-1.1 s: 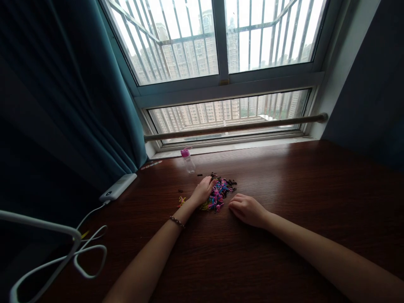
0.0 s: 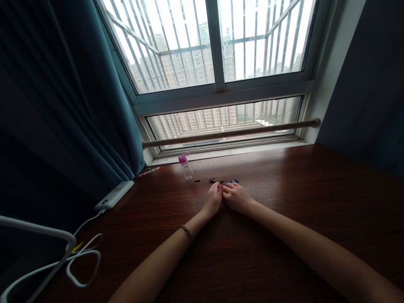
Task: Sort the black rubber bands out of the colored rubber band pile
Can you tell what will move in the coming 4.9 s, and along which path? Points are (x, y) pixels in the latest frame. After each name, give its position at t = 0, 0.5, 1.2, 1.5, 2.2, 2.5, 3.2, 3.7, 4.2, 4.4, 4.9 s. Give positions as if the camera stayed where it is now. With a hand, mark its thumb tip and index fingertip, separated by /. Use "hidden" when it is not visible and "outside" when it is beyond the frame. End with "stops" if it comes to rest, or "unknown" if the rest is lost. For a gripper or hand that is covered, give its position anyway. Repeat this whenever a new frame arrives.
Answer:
pile of colored rubber bands: (223, 185) (234, 191) (236, 191) (237, 191) (241, 192) stops
small clear plastic bottle: (187, 171) (187, 171) (187, 171) (187, 171) (187, 170) (186, 170) (233, 174) (240, 177) (242, 179) (240, 180) (236, 179)
pink bottle cap: (182, 159) (182, 159) (182, 159) (182, 159) (183, 159) (183, 160) (247, 168) (254, 166) stops
left hand: (222, 185)/(222, 183) (211, 176)/(208, 175) (222, 179)/(224, 179) (229, 185)/(227, 179) (199, 171)/(194, 168) (193, 175)/(179, 168) (228, 184)/(228, 173) (238, 188)/(236, 174) (235, 184)/(236, 180) (229, 177)/(237, 182) (228, 177)/(237, 188)
right hand: (224, 197)/(222, 195) (240, 179)/(237, 177) (241, 176)/(239, 182) (239, 174)/(236, 180) (262, 223)/(260, 223) (243, 185)/(238, 182) (242, 167)/(244, 166) (249, 169)/(249, 167) (249, 167)/(250, 171) (252, 170)/(250, 169) (253, 174)/(241, 164)

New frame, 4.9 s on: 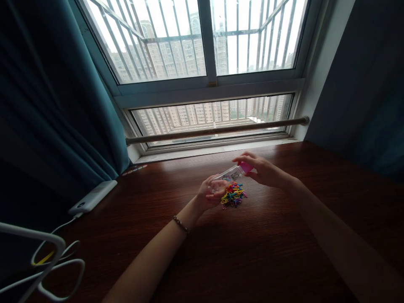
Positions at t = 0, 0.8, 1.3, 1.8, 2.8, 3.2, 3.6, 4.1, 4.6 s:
small clear plastic bottle: (227, 178) (232, 165) (249, 167) (251, 169) (261, 177) (259, 180) stops
pink bottle cap: (246, 167) (243, 173) (258, 169) (259, 171) (269, 176) (269, 178) (269, 180) (273, 178) (273, 178)
left hand: (219, 175)/(228, 187) (229, 181)/(227, 170) (216, 180)/(218, 175) (219, 184)/(222, 178) (219, 184)/(223, 180) (220, 185)/(223, 181) (220, 185)/(224, 181) (219, 184)/(221, 180) (215, 182)/(217, 180)
right hand: (244, 172)/(232, 162) (228, 179)/(230, 172) (247, 171)/(251, 166) (249, 173)/(251, 166) (267, 186)/(257, 177) (269, 188)/(257, 180) (268, 190)/(257, 182) (274, 188)/(263, 183) (274, 185)/(266, 181)

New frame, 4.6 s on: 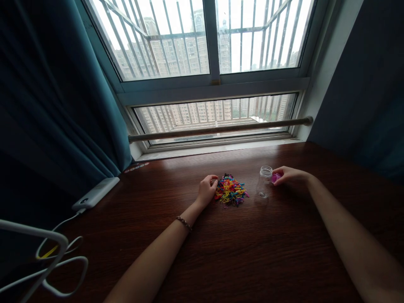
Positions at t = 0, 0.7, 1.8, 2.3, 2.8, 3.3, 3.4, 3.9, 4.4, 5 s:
pile of colored rubber bands: (232, 190) (235, 190) (225, 189) (218, 188) (218, 188) (218, 187) (218, 187) (218, 188) (218, 187) (222, 188)
left hand: (217, 181)/(219, 178) (229, 189)/(232, 182) (213, 189)/(217, 181) (206, 186)/(209, 179) (201, 184)/(204, 178) (207, 191)/(207, 189) (207, 190)/(207, 189) (204, 185)/(205, 187) (203, 185)/(205, 183) (206, 185)/(208, 183)
right hand: (277, 185)/(269, 181) (277, 188)/(265, 181) (233, 181)/(229, 178) (229, 192)/(223, 189) (231, 190)/(223, 184) (225, 201)/(226, 202) (224, 202)/(226, 203) (228, 192)/(227, 194) (228, 192)/(226, 193) (223, 229)/(221, 233)

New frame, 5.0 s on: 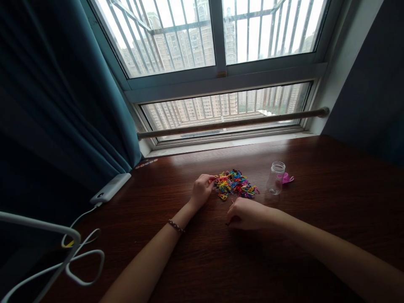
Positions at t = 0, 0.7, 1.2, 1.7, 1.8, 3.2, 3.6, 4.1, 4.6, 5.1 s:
black rubber band: (228, 225) (234, 234) stops
black rubber band: hidden hidden hidden hidden hidden (235, 199) (235, 227) stops
left hand: (214, 181)/(216, 179) (232, 208)/(231, 210) (221, 199)/(220, 199) (220, 196)/(222, 198) (219, 196)/(220, 196) (216, 194)/(219, 194) (211, 190)/(214, 185) (210, 191)/(214, 185) (215, 194)/(216, 194) (230, 214)/(234, 211)
right hand: (233, 225)/(230, 229) (254, 184)/(251, 187) (250, 185)/(248, 186) (251, 183)/(246, 183) (252, 183)/(246, 183) (236, 204)/(236, 199) (239, 231)/(234, 228) (238, 198)/(237, 200) (246, 189)/(240, 191) (247, 192)/(237, 190)

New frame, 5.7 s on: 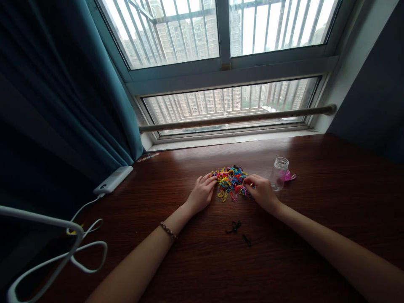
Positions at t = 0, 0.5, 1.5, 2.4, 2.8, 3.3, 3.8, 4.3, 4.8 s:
black rubber band: hidden hidden hidden hidden hidden (237, 190) (233, 213) stops
left hand: (213, 188)/(220, 182) (211, 186)/(214, 182) (237, 223)/(240, 220) (214, 187)/(216, 178) (214, 187)/(216, 179) (209, 183)/(212, 183) (217, 192)/(218, 193) (219, 193)/(224, 190) (214, 185)/(214, 179)
right hand: (246, 184)/(244, 185) (245, 180)/(241, 180) (247, 183)/(242, 179) (249, 181)/(244, 180) (249, 182)/(243, 180) (243, 187)/(237, 189) (238, 213)/(233, 219) (243, 189)/(238, 188) (243, 190)/(237, 191)

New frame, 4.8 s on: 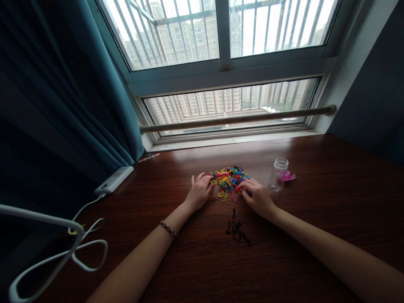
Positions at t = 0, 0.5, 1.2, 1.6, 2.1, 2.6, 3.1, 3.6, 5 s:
left hand: (214, 185)/(214, 179) (216, 186)/(216, 179) (216, 188)/(218, 181) (214, 185)/(215, 178) (212, 185)/(214, 184) (234, 214)/(238, 215) (239, 227)/(240, 221) (207, 183)/(212, 181) (216, 189)/(216, 189)
right hand: (243, 190)/(237, 191) (242, 191)/(237, 191) (244, 188)/(240, 187) (244, 188)/(237, 186) (244, 188)/(235, 186) (245, 184)/(240, 180) (244, 183)/(244, 182) (231, 211)/(231, 215) (244, 190)/(242, 188)

